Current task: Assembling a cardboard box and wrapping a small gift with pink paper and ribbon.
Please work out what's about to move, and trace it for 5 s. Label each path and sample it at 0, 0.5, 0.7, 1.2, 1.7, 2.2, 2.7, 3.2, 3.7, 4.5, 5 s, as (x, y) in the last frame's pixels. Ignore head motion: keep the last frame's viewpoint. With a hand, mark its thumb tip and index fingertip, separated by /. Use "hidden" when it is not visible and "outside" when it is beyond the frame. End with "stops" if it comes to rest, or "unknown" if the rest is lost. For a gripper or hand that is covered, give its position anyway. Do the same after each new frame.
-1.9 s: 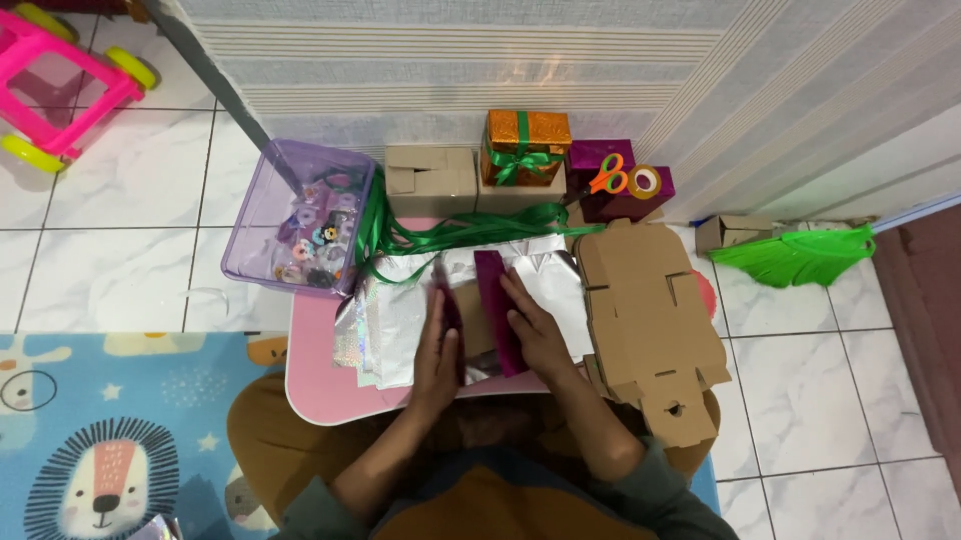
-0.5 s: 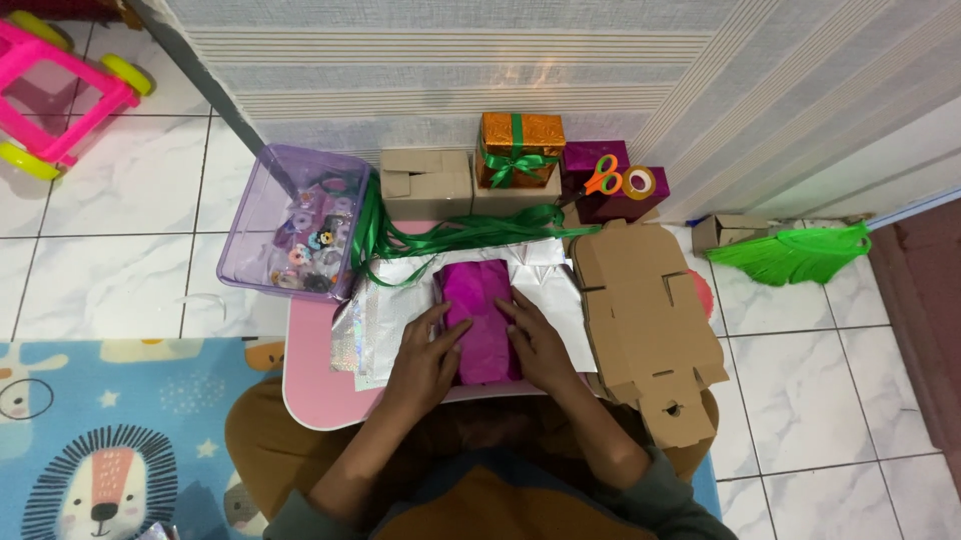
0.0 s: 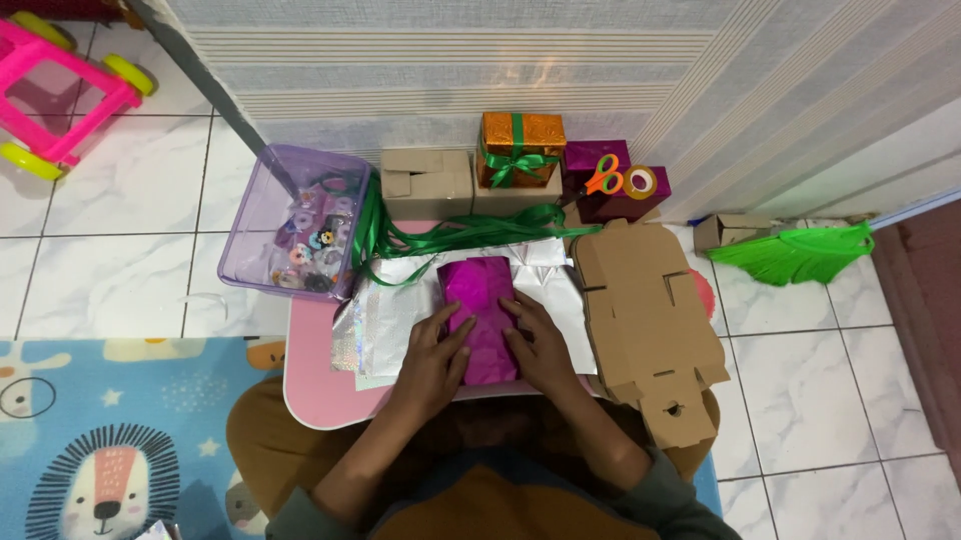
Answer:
left hand: (467, 346)/(478, 316) (472, 346)/(476, 312) (472, 346)/(476, 312) (473, 347)/(477, 315) (474, 346)/(477, 312) (471, 345)/(475, 321) (471, 345)/(475, 322) (471, 343)/(476, 321) (472, 341)/(476, 321) (479, 340)/(478, 323) (476, 322)/(483, 309)

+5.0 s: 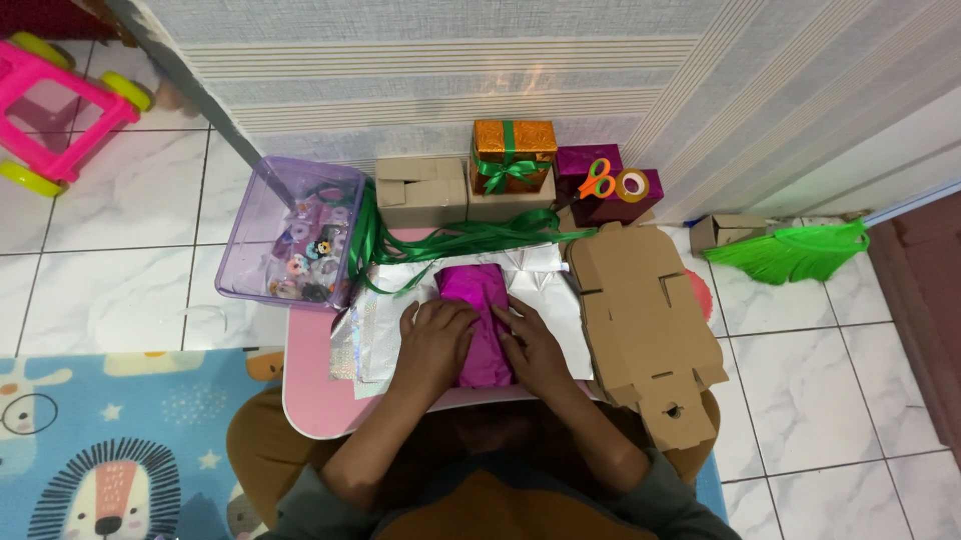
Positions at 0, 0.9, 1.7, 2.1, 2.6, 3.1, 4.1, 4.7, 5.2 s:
right hand: (506, 335)/(492, 305) (504, 334)/(490, 304) (504, 333)/(494, 321) (503, 315)/(485, 297) (494, 315)/(486, 299) (492, 325)/(485, 307) (500, 327)/(492, 307) (502, 330)/(493, 310) (504, 267)/(504, 261)

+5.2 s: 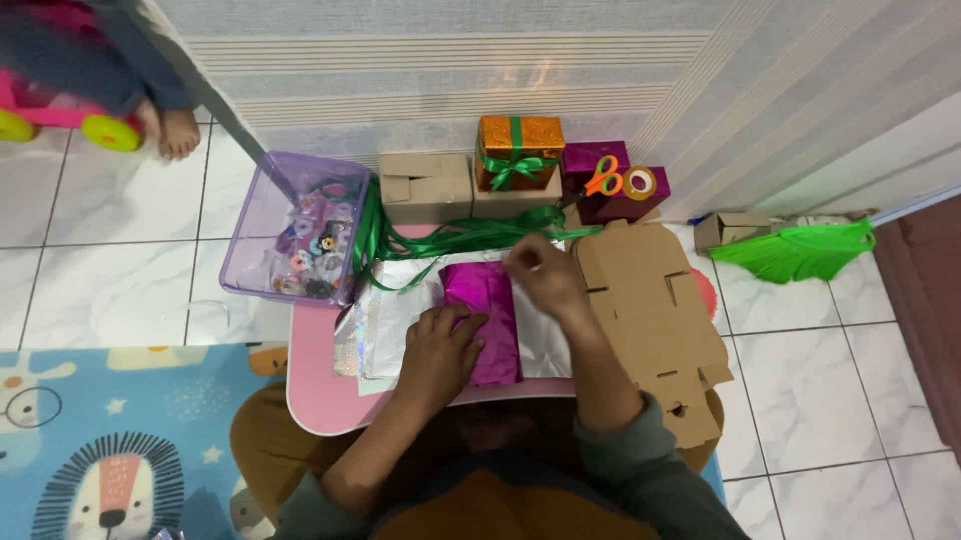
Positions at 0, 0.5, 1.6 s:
pink foil wrapping paper: (483, 321) (483, 320) (504, 324)
small yellowish tape roll: (640, 183) (640, 183) (557, 297)
left hand: (480, 340)/(484, 319) (473, 334)/(484, 318) (546, 316)/(546, 291)
right hand: (507, 265)/(508, 258) (643, 207)/(660, 169) (573, 303)/(571, 273)

